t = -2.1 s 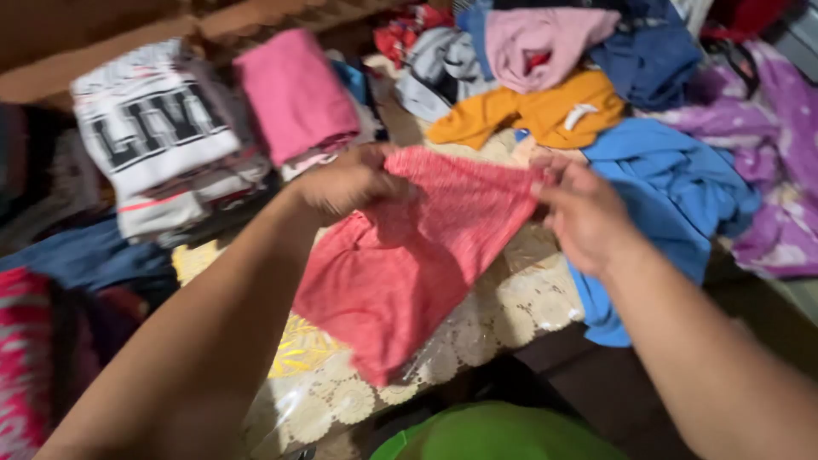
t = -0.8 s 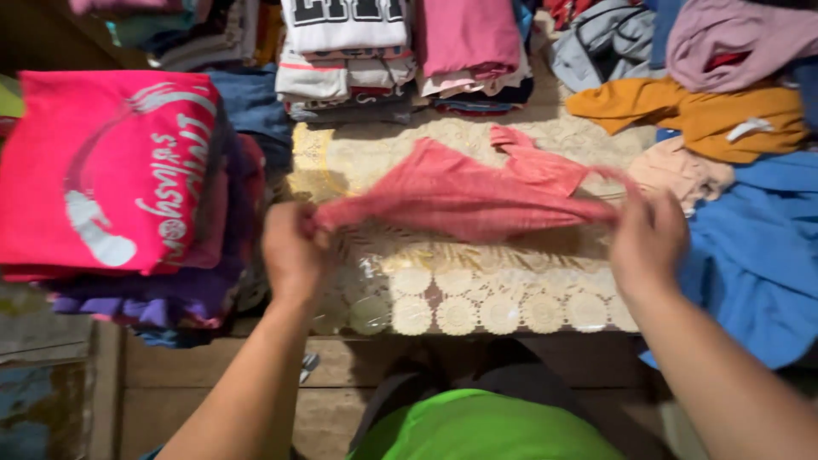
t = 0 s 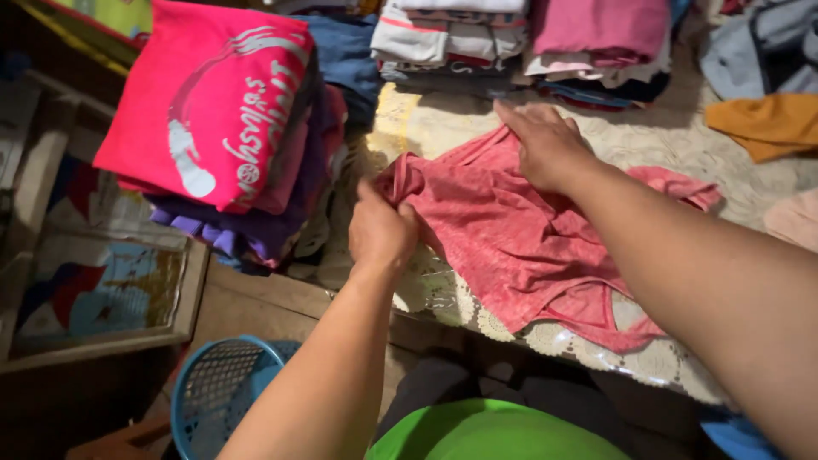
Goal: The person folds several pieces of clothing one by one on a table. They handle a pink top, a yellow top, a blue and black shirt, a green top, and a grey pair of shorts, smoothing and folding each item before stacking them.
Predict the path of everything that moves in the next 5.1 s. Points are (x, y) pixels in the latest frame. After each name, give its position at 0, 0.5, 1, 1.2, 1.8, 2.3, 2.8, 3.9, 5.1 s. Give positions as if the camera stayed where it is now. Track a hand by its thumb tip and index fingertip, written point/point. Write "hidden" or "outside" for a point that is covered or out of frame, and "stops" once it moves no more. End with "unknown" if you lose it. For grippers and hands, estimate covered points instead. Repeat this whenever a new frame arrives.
coral pink tank top: (530, 243) (568, 116) (569, 181) (489, 209) (625, 145) (548, 276) (575, 237) (586, 177) (580, 282)
left hand: (402, 205)/(374, 190) (332, 8)/(390, 3) outside (295, 15)/(357, 43) (297, 57)/(280, 39) (399, 186)/(459, 216) (425, 181)/(433, 198) (402, 76)/(408, 73) (654, 223)/(720, 190)
right hand: (520, 148)/(501, 115) outside/(762, 22) outside/(766, 229) (709, 268)/(692, 243) outside (692, 345)/(651, 315) (785, 236)/(739, 218) outside (656, 348)/(651, 346)

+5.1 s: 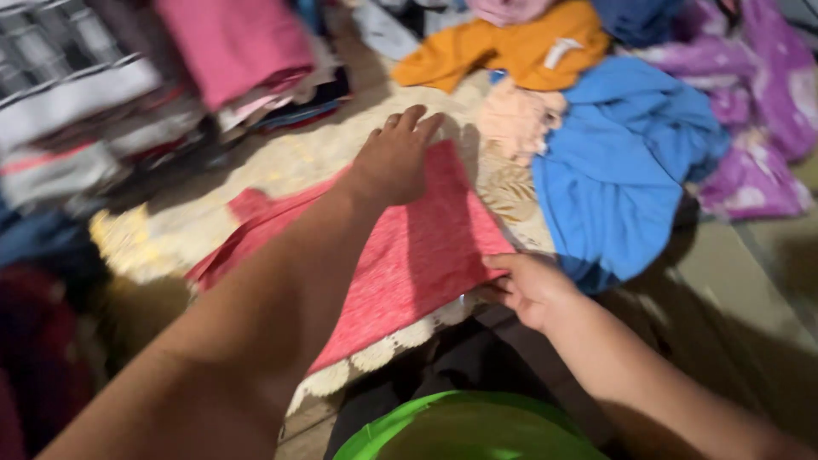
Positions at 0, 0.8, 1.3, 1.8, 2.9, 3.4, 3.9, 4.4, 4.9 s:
coral pink tank top: (403, 256) (406, 152) (384, 218) (388, 206) (379, 166) (208, 112) (291, 221) (326, 262) (362, 266)
left hand: (415, 173)/(438, 116) (349, 64)/(347, 59) (312, 316)/(312, 293) (294, 239)/(293, 223) (356, 122)/(372, 123) (112, 88)/(152, 33) (214, 291)/(219, 273) (222, 287)/(174, 270) (350, 264)/(336, 253)
right hand: (492, 262)/(490, 261) (540, 58)/(508, 61) (506, 298)/(484, 292) (467, 166)/(448, 140) (456, 184)/(452, 172) (278, 102)/(203, 35) (391, 246)/(359, 226) (375, 235)/(393, 239) (390, 224)/(405, 215)

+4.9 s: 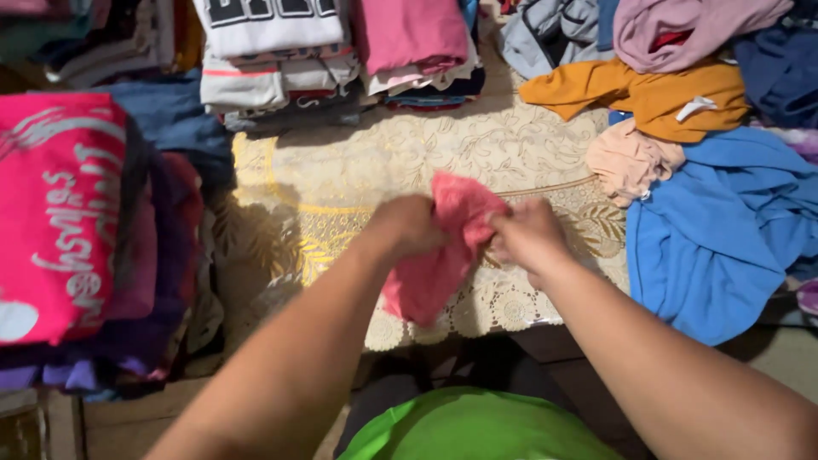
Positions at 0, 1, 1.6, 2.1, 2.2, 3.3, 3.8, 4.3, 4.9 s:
coral pink tank top: (445, 249) outside outside stops
mustard yellow t-shirt: (645, 97) (645, 97) (642, 91) (648, 86) (591, 136) (288, 242) (325, 211) (386, 225) (494, 210)
navy blue briefs with lettered waistband: (780, 70) (780, 70) (780, 70) (780, 70) (780, 70) (780, 70) (715, 55) (664, 105) (664, 105)
small peach garment: (633, 161) (633, 161) (633, 161) hidden hidden hidden (687, 128) (632, 179) (632, 179)
left hand: (445, 241)/(430, 229) outside (460, 6)/outside (616, 165)/(624, 127) (579, 198)/(589, 171) (335, 170)/(353, 164) (351, 137)/(370, 138) (400, 163)/(429, 163) (372, 203)/(402, 200)
right hand: (489, 218)/(501, 215) (442, 25)/outside (633, 135)/(661, 111) (608, 116)/(602, 113) (540, 180)/(525, 168) (449, 251)/(426, 239) (569, 123)/(563, 106) (467, 226)/(419, 217) (576, 117)/(531, 121)

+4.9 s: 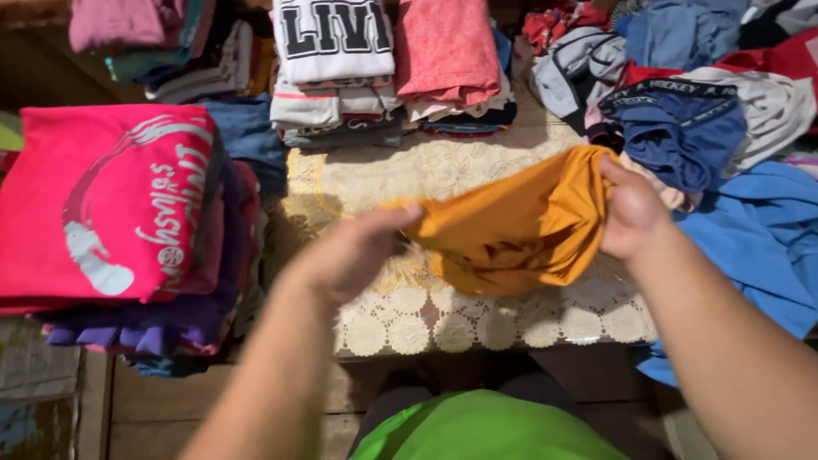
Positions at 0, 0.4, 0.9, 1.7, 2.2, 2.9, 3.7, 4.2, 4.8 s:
mustard yellow t-shirt: (518, 227) (445, 199) (439, 218) (486, 155) (457, 227) (487, 192) (474, 227) (427, 231) (456, 246)
left hand: (409, 210)/(435, 212) (385, 158)/(392, 155) (424, 160)/(458, 150) (488, 264)/(493, 218) (504, 212)/(470, 183) (358, 124)/(393, 99) (442, 206)/(459, 134) (331, 195)/(322, 156) (357, 263)/(361, 267)
right hand: (595, 148)/(554, 152) (511, 169)/(481, 161) (464, 170)/(445, 169) (485, 31)/(480, 22) (533, 110)/(535, 112) (591, 160)/(562, 158) (475, 194)/(441, 178) (501, 308)/(492, 306) (567, 196)/(560, 197)

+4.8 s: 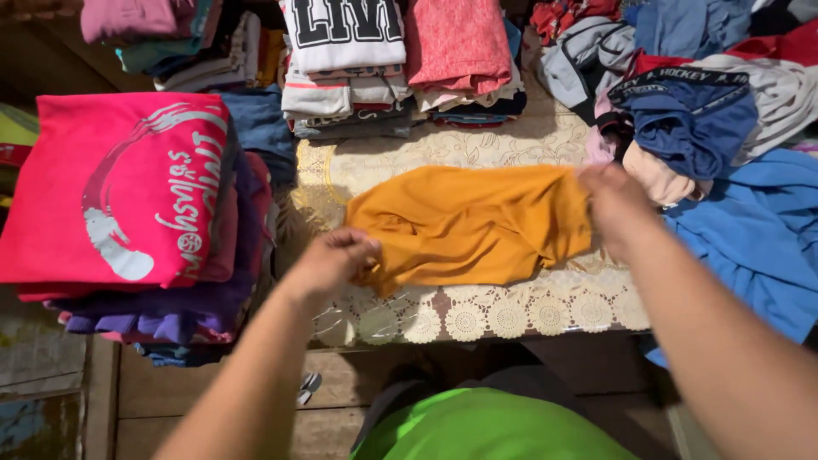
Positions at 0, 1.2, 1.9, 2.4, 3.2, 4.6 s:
mustard yellow t-shirt: (470, 227) (482, 176) (457, 250) (475, 242) (497, 37) (448, 254)
left hand: (372, 243)/(376, 247) (291, 252)/(287, 231) (352, 347)/(339, 335) (383, 158)/(354, 157) outside (331, 290)/(332, 283)
right hand: (584, 176)/(576, 178) (725, 196)/(717, 200) (613, 251)/(616, 259) (579, 188)/(582, 171) outside (621, 285)/(610, 273)

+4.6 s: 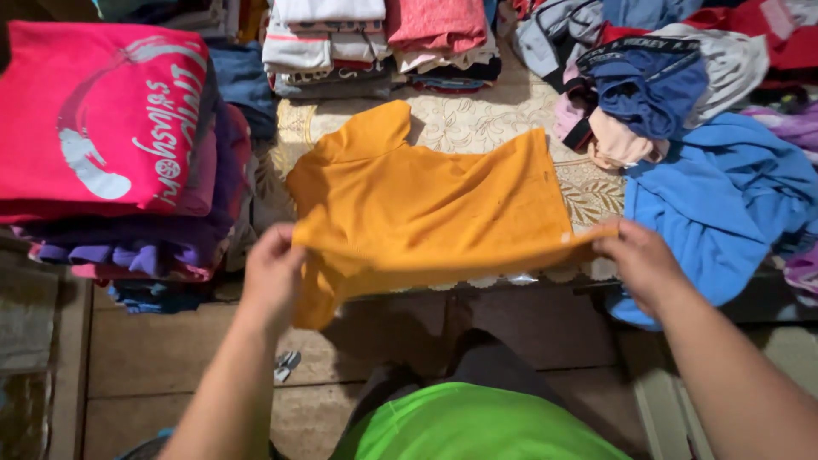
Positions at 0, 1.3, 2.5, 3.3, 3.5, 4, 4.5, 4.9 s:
mustard yellow t-shirt: (428, 211) (445, 212) (463, 180) (462, 200) (463, 197) (464, 209) (464, 197) (464, 212)
left hand: (312, 244)/(314, 238) (361, 213)/(343, 212) (362, 239)/(367, 212) (388, 272)/(382, 229) (394, 275)/(381, 233) (368, 137)/(353, 137) (364, 114)/(362, 126) (338, 180)/(335, 180)
right hand: (593, 246)/(583, 236) (500, 238)/(505, 197) (485, 215)/(483, 177) (559, 181)/(546, 159) (557, 172)/(536, 149) (580, 154)/(580, 154) (566, 133)/(569, 123) (600, 176)/(601, 176)

